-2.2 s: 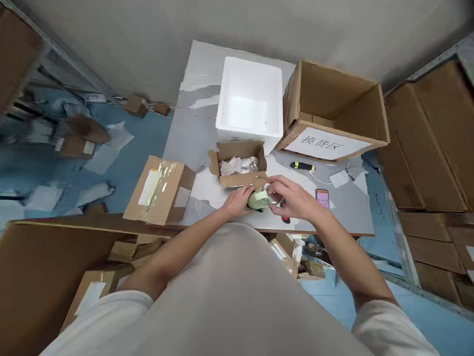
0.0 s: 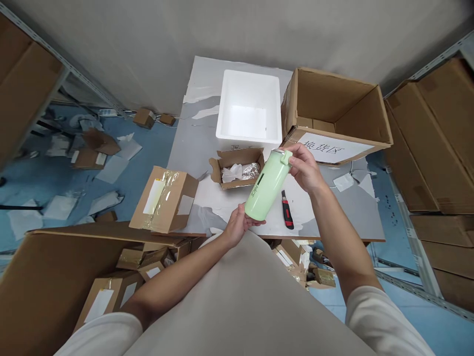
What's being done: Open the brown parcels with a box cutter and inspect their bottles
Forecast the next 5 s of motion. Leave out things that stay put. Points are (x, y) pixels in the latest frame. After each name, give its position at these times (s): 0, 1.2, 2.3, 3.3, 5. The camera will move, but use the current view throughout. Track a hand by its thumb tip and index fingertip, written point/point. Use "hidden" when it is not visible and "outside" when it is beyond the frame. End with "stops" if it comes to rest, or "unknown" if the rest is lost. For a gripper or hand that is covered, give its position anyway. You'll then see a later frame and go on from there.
light green bottle: (267, 185) (271, 203) (254, 206) hidden hidden
small white and green bottle box: hidden (255, 206) (255, 205) (253, 204) (309, 126)
opened brown parcel with padding: (238, 169) (238, 169) (238, 169) (238, 169) (246, 163)
left hand: (241, 203)/(259, 205) (248, 207)/(252, 199) (245, 209)/(250, 202) (252, 216)/(250, 199) (232, 190)/(238, 181)
right hand: (287, 159)/(286, 154) (290, 207)/(290, 193) (256, 212)/(256, 209) (258, 215)/(256, 212) (324, 118)/(324, 112)

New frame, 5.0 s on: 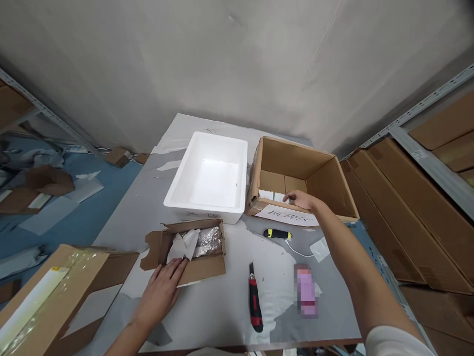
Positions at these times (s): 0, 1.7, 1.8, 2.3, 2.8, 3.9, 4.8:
opened brown parcel with padding: (190, 250) (192, 303) (194, 298) (203, 301) (218, 334) hidden hidden
left hand: (174, 282)/(188, 263) (161, 346)/(162, 293) (162, 343)/(164, 291) (172, 337)/(167, 301) (188, 350)/(192, 307) outside/(242, 328) (114, 355)/(91, 312)
right hand: (288, 191)/(288, 184) (201, 353)/(223, 319) (201, 349)/(223, 317) (213, 353)/(242, 332) outside unknown

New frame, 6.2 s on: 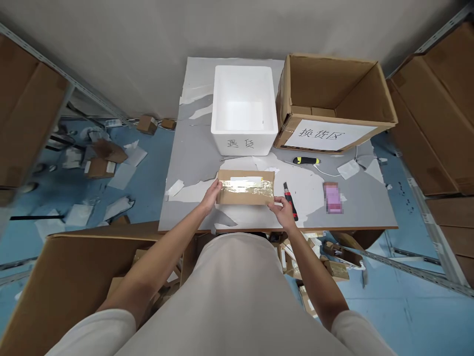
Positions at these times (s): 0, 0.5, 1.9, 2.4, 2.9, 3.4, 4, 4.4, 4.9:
left hand: (222, 181)/(225, 177) (233, 199)/(225, 184) (227, 197)/(225, 189) (228, 209)/(228, 201) (224, 195)/(222, 195) (226, 200)/(221, 191) (225, 209)/(221, 194) (220, 197)/(221, 198) (223, 197)/(222, 191)
right hand: (269, 204)/(272, 200) (266, 204)/(274, 189) (271, 194)/(272, 188) (268, 207)/(268, 197) (269, 190)/(268, 195) (267, 191)/(271, 182) (264, 208)/(274, 185) (267, 196)/(267, 196) (271, 193)/(267, 194)

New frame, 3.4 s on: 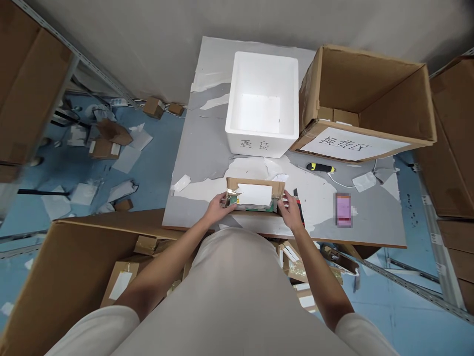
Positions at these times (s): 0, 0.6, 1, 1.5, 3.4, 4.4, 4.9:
red and black box cutter: (298, 205) (298, 205) (298, 205) (298, 205) (284, 184) (277, 198) (314, 210)
left hand: (235, 205)/(229, 194) (233, 214)/(229, 197) (228, 201)/(229, 202) (231, 201)/(230, 193) (242, 213)/(249, 206) stops
right hand: (279, 201)/(283, 190) (273, 217)/(286, 194) (278, 205)/(277, 204) (282, 202)/(277, 201) (281, 199)/(274, 182) (292, 202)/(270, 197) (324, 221)/(317, 206)

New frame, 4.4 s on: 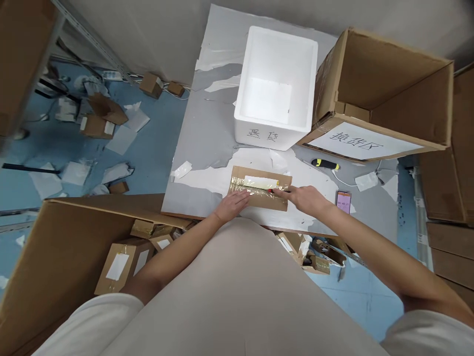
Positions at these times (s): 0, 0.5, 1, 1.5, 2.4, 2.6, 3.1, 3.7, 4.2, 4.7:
taped brown parcel with white labels: (259, 189) (259, 188) (261, 189) (260, 189) (261, 185) (261, 185) (253, 187) (256, 181) stops
red and black box cutter: (282, 192) (318, 206) (303, 205) (295, 205) (318, 232) (323, 217) (282, 185) (282, 211) (296, 178) (297, 196)
left hand: (246, 205)/(253, 198) (248, 206)/(253, 198) (255, 208)/(256, 173) (256, 208)/(255, 173) (256, 207)/(256, 172) (259, 205)/(251, 171) (237, 198)/(233, 185) (245, 163)/(241, 148) (231, 178)/(227, 178) (253, 198)/(255, 164)
right hand: (298, 197)/(275, 190) (328, 218)/(321, 203) (306, 217)/(307, 204) (301, 223)/(302, 205) (317, 250)/(321, 231) (321, 225)/(323, 217) (282, 190)/(277, 184) (282, 212)/(279, 210) (294, 185)/(292, 182) (297, 207)/(302, 192)

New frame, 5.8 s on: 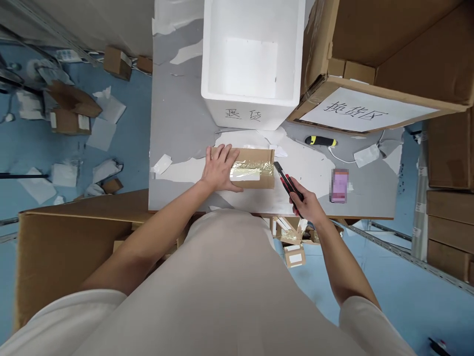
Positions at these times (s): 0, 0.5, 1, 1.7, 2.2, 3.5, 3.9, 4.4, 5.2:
taped brown parcel with white labels: (244, 168) (245, 168) (245, 169) (246, 169) (246, 169) (244, 171) (243, 171) (244, 185) (247, 172)
red and black box cutter: (288, 183) (281, 180) (278, 191) (288, 192) (283, 184) (287, 187) (282, 181) (280, 196) (264, 184)
left hand: (241, 190)/(239, 151) (243, 191)/(241, 152) (243, 191)/(241, 152) (244, 193)/(240, 153) (245, 192)/(240, 153) (218, 198)/(202, 171) (215, 185)/(216, 180) (221, 207)/(219, 191) (220, 190)/(215, 180)
right hand: (289, 193)/(289, 177) (282, 196)/(285, 178) (279, 204)/(282, 184) (291, 209)/(294, 188) (285, 200)/(287, 181) (286, 191)/(284, 187) (281, 188)/(279, 184) (279, 200)/(278, 197) (270, 193)/(267, 182)

